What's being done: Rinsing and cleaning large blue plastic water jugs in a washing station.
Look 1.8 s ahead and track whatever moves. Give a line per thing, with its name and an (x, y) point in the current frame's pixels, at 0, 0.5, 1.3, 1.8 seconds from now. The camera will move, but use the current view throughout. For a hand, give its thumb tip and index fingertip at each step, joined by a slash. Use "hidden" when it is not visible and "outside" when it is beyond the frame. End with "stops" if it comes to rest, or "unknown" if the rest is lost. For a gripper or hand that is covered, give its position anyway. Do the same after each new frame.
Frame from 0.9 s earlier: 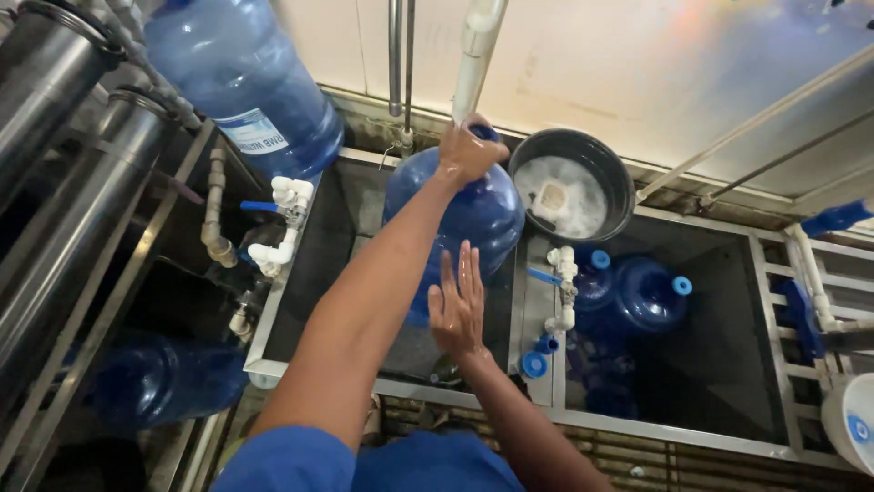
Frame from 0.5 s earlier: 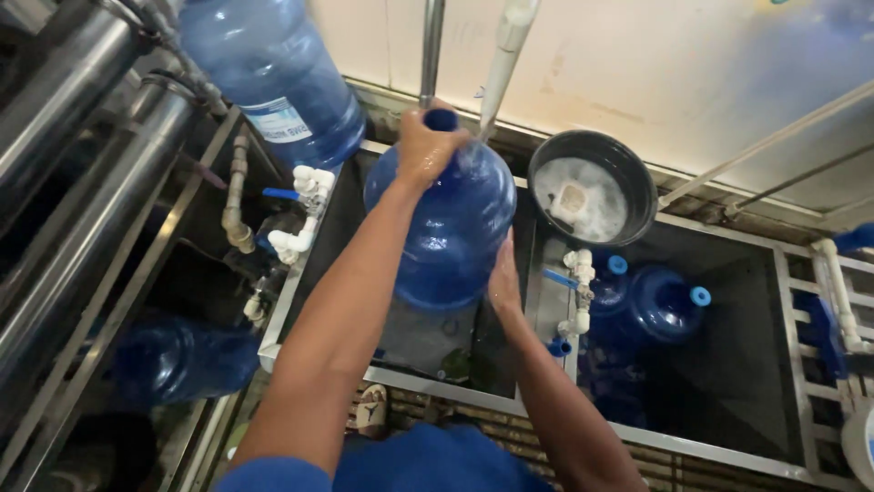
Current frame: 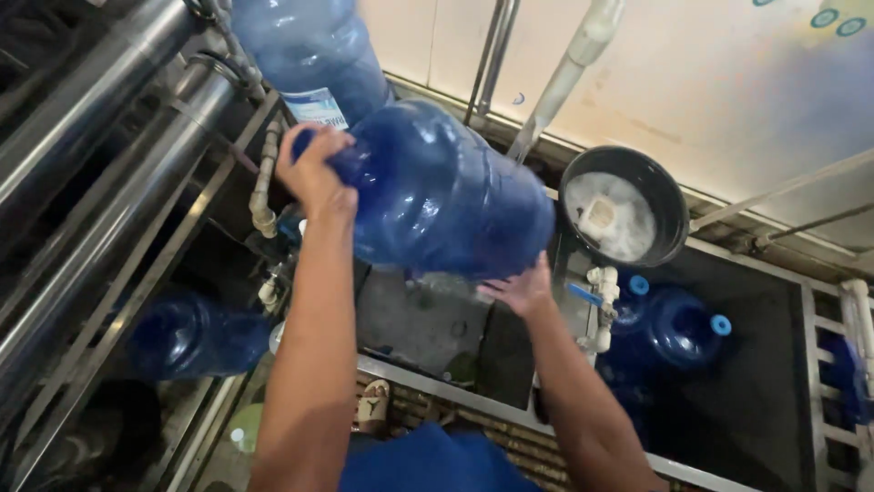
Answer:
large blue plastic water jug: (437, 191) (522, 205) (454, 320) (465, 293)
left hand: (341, 139)/(321, 127) (337, 201)/(337, 190) (415, 298)/(422, 314) (433, 284)/(425, 279)
right hand: (545, 245)/(507, 249) (587, 230)/(553, 217) (485, 323)/(496, 298) (493, 305)/(518, 302)

